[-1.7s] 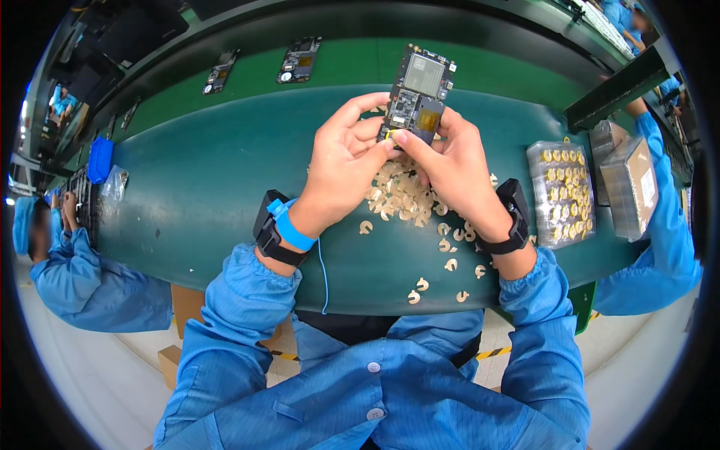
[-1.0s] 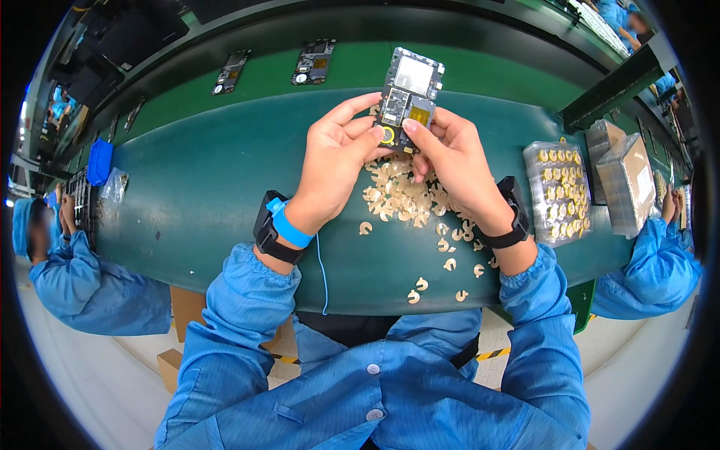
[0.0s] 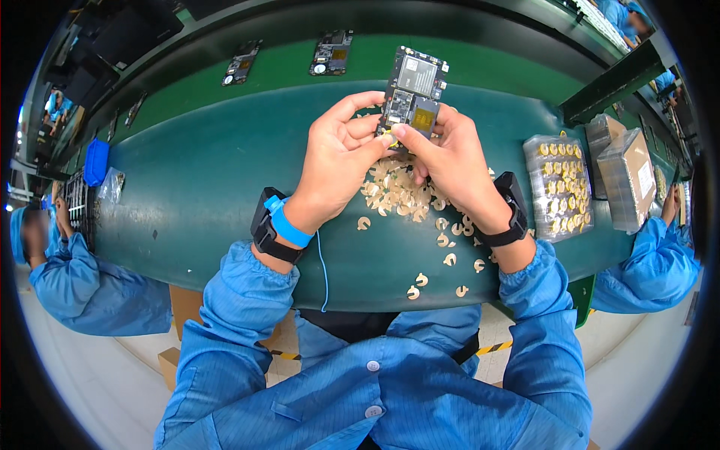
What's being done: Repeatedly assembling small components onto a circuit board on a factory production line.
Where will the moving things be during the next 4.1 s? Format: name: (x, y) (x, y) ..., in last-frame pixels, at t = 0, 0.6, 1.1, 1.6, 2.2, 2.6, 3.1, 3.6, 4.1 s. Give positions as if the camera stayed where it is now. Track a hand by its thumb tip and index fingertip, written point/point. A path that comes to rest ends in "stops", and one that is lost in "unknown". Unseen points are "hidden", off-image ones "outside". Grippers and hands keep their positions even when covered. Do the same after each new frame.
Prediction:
black circuit board: (413, 97) (403, 91) (435, 64) (481, 63) stops
black circuit board: (332, 53) (332, 53) (332, 53) (354, 50) (348, 51) (371, 85) (381, 109) (334, 117) (335, 107)
left hand: (391, 136)/(388, 97) (374, 119)/(380, 89) (371, 123)/(371, 93) (374, 114)/(371, 91) (350, 92)/(353, 85) (377, 100)/(386, 84) (385, 114)/(398, 114) (402, 126)/(410, 123) (399, 123)/(404, 120)
right hand: (399, 129)/(400, 118) (409, 113)/(403, 107) (452, 76)/(450, 74) (376, 54)/(402, 42) (360, 56)/(364, 30) (559, 162)/(572, 160) (580, 159)/(581, 156) (413, 88)/(411, 101) (405, 90)/(401, 107)

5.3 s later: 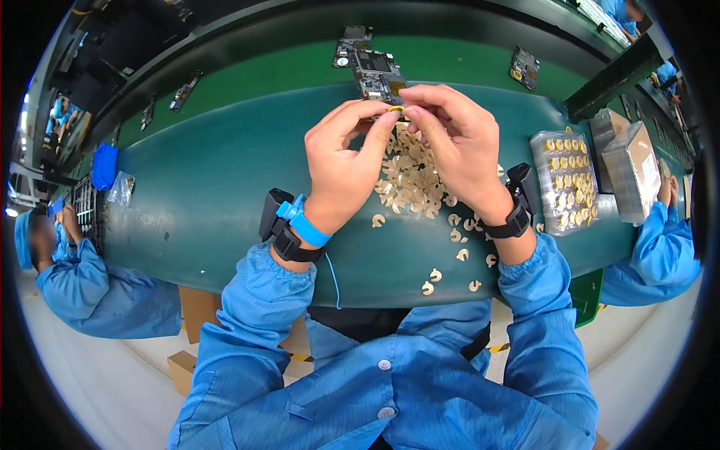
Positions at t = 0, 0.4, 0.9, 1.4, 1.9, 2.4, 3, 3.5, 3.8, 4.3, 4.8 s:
black circuit board: (379, 79) (384, 79) (388, 93) (388, 82) (382, 81) (383, 87) (386, 81) (411, 76) (419, 80) (420, 83) (421, 86)
yellow-rimmed coin cell: (397, 109) (400, 115) (405, 118) (396, 110) (401, 115) (414, 111) (399, 115) (402, 118) (410, 114) (398, 122) (394, 123)
left hand: (393, 118)/(390, 108) (387, 117)/(388, 108) (394, 121)/(394, 107) (392, 118)/(396, 111) (391, 119)/(393, 109) (387, 115)/(391, 104) (391, 119)/(393, 110) (390, 113)/(393, 82) (391, 113)/(396, 87) unknown
right hand: (414, 106)/(410, 95) (413, 120)/(412, 109) (413, 124)/(419, 118) (415, 122)/(420, 118) (416, 103)/(418, 123) (422, 111)/(416, 119) (410, 117)/(410, 112) (415, 115)/(413, 114) (424, 110)/(425, 112) (414, 119)/(417, 117) (411, 118)/(415, 120)

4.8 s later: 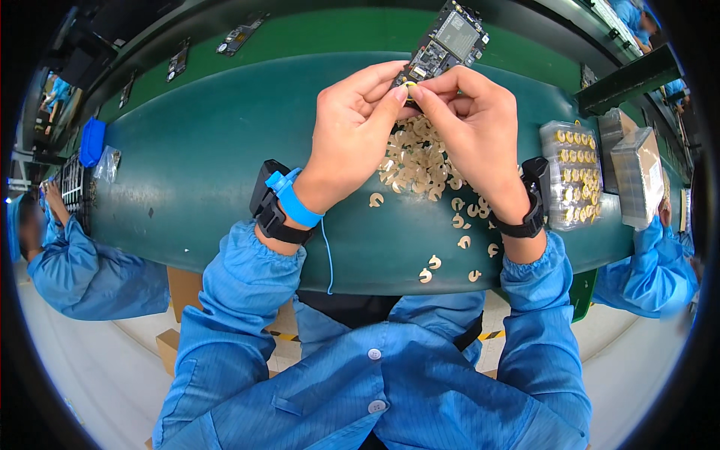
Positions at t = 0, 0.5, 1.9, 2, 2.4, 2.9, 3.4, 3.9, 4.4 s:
black circuit board: (446, 49) (439, 51) (428, 56) (427, 55) outside outside (520, 29) stops
black circuit board: (511, 37) (511, 37) (511, 37) (511, 37) (511, 37) (511, 37) (538, 34) (446, 74) (439, 65)
yellow-rimmed coin cell: (409, 90) (403, 89) (395, 86) (395, 85) (378, 73) (448, 32) (476, 39) stops
left hand: (408, 90)/(415, 62) (401, 87)/(411, 63) (390, 79)/(401, 60) (391, 78)/(402, 60) (381, 72)/(391, 52) (384, 92)/(382, 67) (400, 98)/(411, 88) (406, 91)/(420, 88) (390, 87)/(390, 49)
right hand: (419, 91)/(423, 93) (419, 93)/(423, 90) (428, 97)/(410, 77) (427, 99)/(408, 79) (454, 64)/(446, 78) (459, 22)/(471, 29) (534, 30)/(547, 26) (466, 74)/(477, 56) (580, 177)/(584, 169)

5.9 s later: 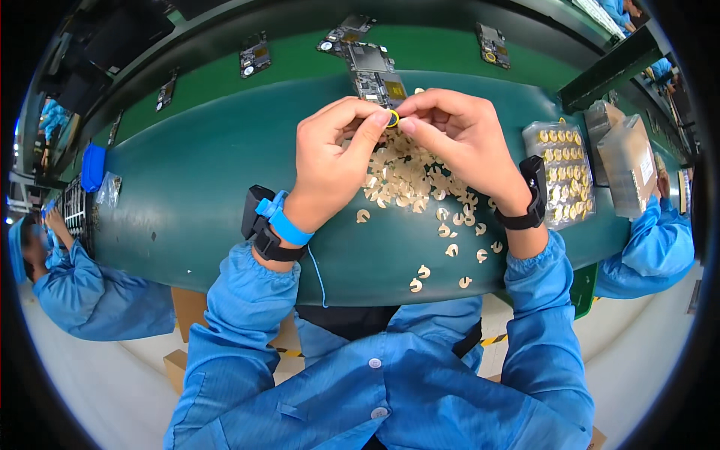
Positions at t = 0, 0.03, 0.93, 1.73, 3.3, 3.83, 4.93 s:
black circuit board: (376, 79) (380, 78) (384, 82) (396, 85) (398, 83) (394, 87) (413, 80)
yellow-rimmed coin cell: (390, 118) (393, 117) (394, 114) (396, 118) (389, 110) (390, 109) (411, 112)
left hand: (380, 117)/(386, 118) (381, 117)/(386, 118) (390, 123)/(394, 103) (388, 124)/(398, 116) (377, 106)/(387, 102) (378, 108)/(387, 106) (375, 108)/(374, 73)
right hand: (406, 121)/(402, 116) (406, 122)/(402, 117) (407, 120)/(401, 110) (410, 120)/(416, 113) (414, 123)/(436, 129) (424, 118)/(433, 110) (423, 111)/(421, 114)

